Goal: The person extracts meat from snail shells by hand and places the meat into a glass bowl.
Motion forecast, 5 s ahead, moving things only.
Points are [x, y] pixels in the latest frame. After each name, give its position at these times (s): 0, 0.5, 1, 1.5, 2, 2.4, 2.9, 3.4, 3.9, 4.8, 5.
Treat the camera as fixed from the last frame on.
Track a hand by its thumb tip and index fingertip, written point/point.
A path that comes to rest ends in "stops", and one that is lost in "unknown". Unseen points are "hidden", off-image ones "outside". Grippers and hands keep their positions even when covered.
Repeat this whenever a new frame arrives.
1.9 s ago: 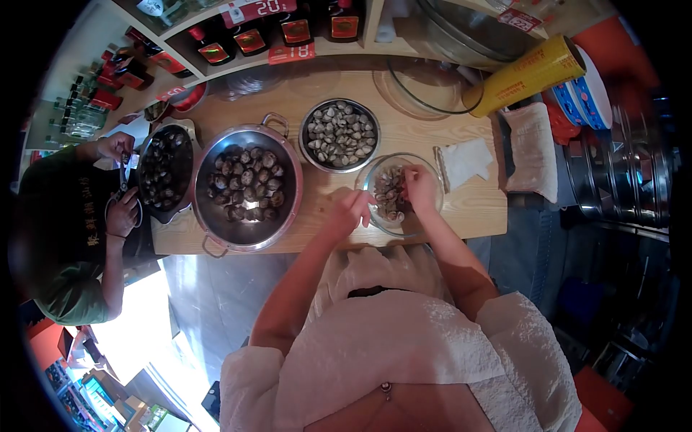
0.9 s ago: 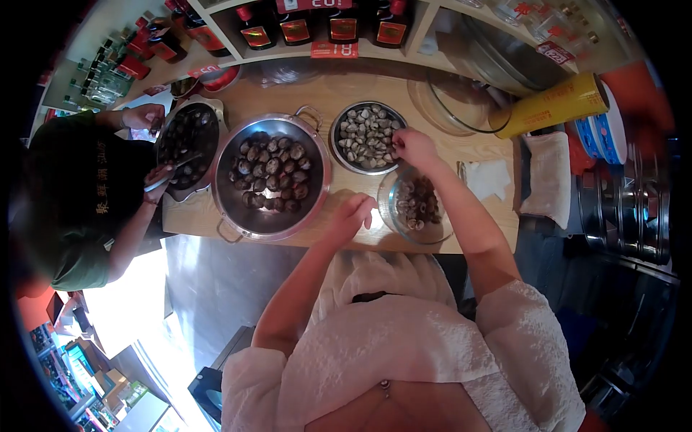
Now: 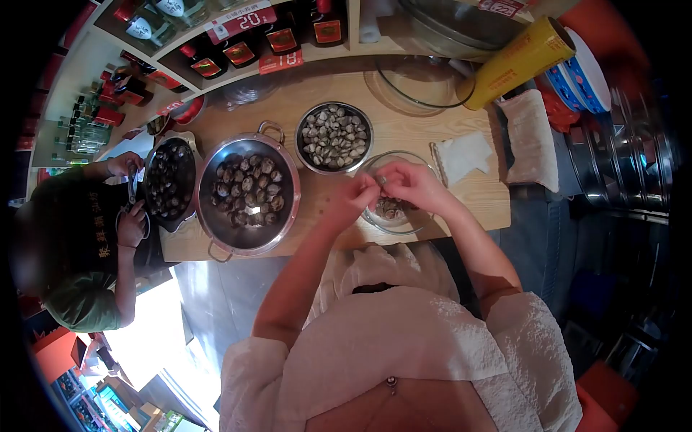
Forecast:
small ribbed shellfish: [379, 180] [381, 202] [383, 214] [384, 218] [386, 218] [385, 211] [386, 205] [389, 201] [382, 187] [376, 191] [373, 193]
left hand: [376, 186]/[375, 195] [377, 207]/[373, 214] [379, 219]/[375, 226] [381, 223]/[379, 232] [380, 223]/[382, 231] [379, 215]/[385, 222] [385, 202]/[386, 207] [385, 213]/[385, 205] [374, 189]/[375, 192] [340, 193]/[341, 200] [333, 194]/[334, 202]
right hand: [387, 188]/[381, 177] [388, 207]/[383, 198] [390, 219]/[385, 210] [390, 227]/[390, 218] [394, 224]/[390, 216] [391, 215]/[388, 209] [388, 205]/[386, 198] [393, 191]/[388, 192] [387, 181]/[385, 185] [376, 194]/[380, 190] [373, 197]/[379, 193]

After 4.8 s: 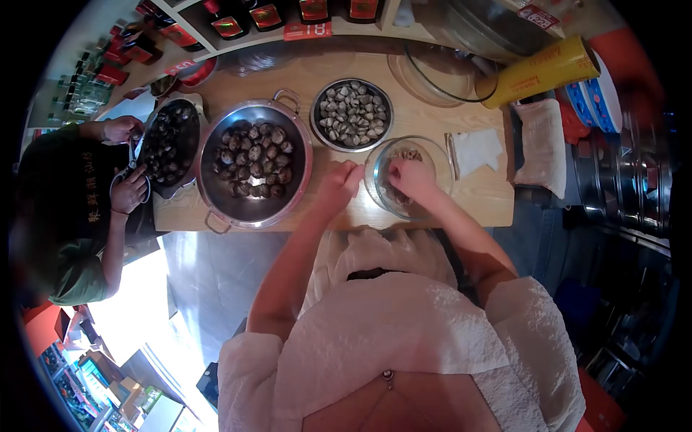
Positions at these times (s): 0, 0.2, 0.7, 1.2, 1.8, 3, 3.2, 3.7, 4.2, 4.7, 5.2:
small ribbed shellfish: hidden hidden hidden [364, 139] [418, 177] [408, 167] [411, 169] [408, 172] [422, 187] [417, 188] [415, 188]
left hand: [360, 170]/[359, 178] [353, 170]/[352, 179] [345, 173]/[343, 180] [357, 164]/[356, 170] [413, 180]/[409, 190] [408, 177]/[408, 179] [409, 172]/[412, 181] [403, 165]/[404, 180] [389, 170]/[390, 182] [390, 172]/[390, 184] [393, 174]/[392, 186]
right hand: [393, 176]/[396, 173] [388, 179]/[394, 176] [396, 124]/[398, 124] [369, 144]/[373, 134] [426, 186]/[422, 173] [416, 170]/[411, 163] [416, 171]/[410, 166] [413, 171]/[412, 175] [424, 195]/[425, 192] stops

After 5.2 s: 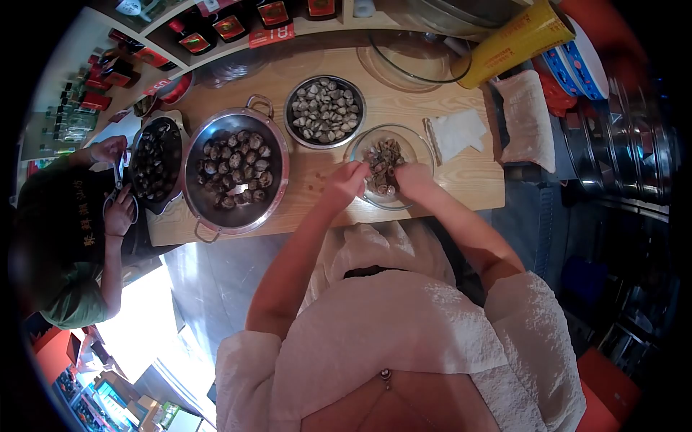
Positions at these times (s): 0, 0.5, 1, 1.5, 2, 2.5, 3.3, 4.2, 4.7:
small ribbed shellfish: hidden hidden [335, 96] [356, 153] [386, 170] [385, 176] [379, 152] [377, 173] [371, 171]
left hand: [366, 165]/[367, 177] [350, 172]/[355, 178] [316, 184]/[319, 191] [357, 164]/[350, 162] [384, 174]/[380, 177] [380, 174]/[382, 179] [371, 149]/[379, 161] [352, 152]/[358, 145] [349, 157]/[357, 158]
right hand: [403, 180]/[403, 179] [359, 124]/[363, 123] [334, 99]/[341, 91] [362, 153]/[363, 149] [394, 172]/[391, 164] [392, 175]/[388, 168] [387, 146]/[377, 141] [377, 174]/[377, 171] [371, 176]/[373, 169]

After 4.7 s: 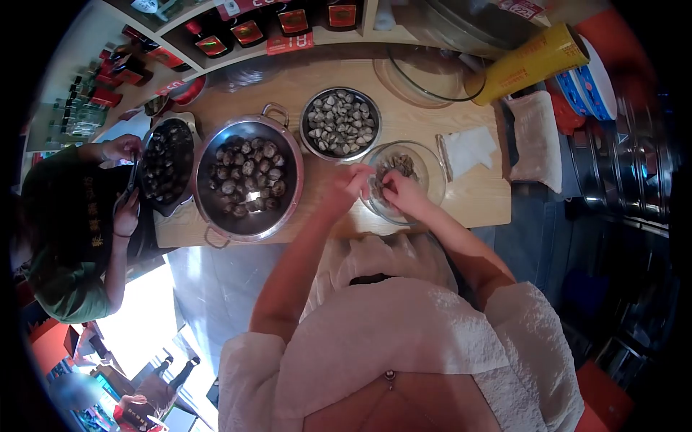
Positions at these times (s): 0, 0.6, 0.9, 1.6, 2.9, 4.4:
small ribbed shellfish: hidden [352, 104] [345, 146] [385, 188] [430, 175] [407, 182]
left hand: [366, 173]/[373, 174] [349, 192]/[354, 191] [347, 177]/[353, 176] [382, 190]/[383, 196] [431, 178]/[434, 183] [365, 177]/[365, 182]
right hand: [385, 191]/[387, 185] [355, 115]/[354, 107] [347, 132]/[346, 131] [392, 187]/[388, 183] [439, 172]/[431, 171] [407, 172]/[411, 171]

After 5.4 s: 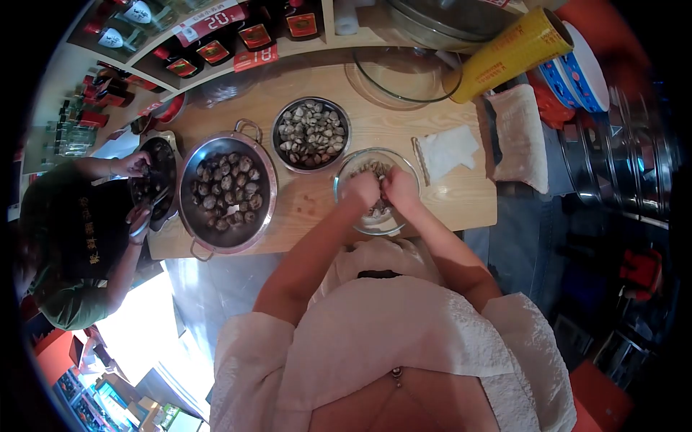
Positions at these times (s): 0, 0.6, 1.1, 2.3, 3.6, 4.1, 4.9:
small ribbed shellfish: hidden hidden [329, 124] [390, 212] [389, 208] [389, 211] [380, 198]
left hand: [377, 184]/[373, 190] [353, 180]/[349, 183] [325, 189]/[322, 191] [389, 222]/[383, 218] [386, 211]/[382, 215] [388, 213]/[386, 216] [377, 208]/[375, 206]
right hand: [388, 177]/[389, 178] [356, 122]/[360, 121] [333, 121]/[333, 116] [398, 219]/[395, 213] [395, 210]/[392, 206] [397, 209]/[392, 207] [382, 199]/[385, 197]

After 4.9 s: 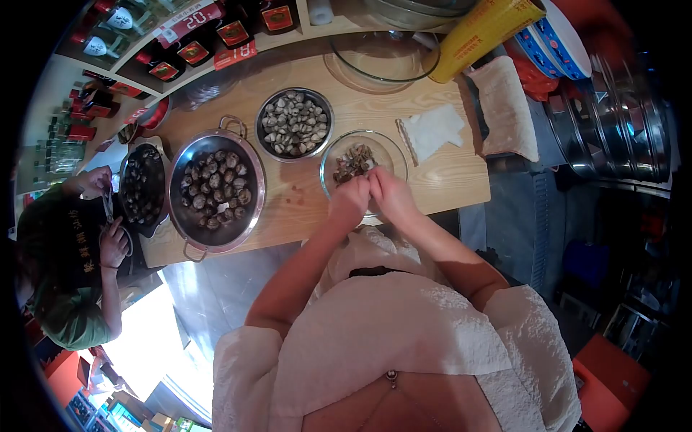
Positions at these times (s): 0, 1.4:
small ribbed shellfish: [368, 178] [355, 163]
left hand: [366, 189]/[363, 187] [308, 171]/[317, 178]
right hand: [370, 178]/[372, 176] [354, 159]/[358, 162]

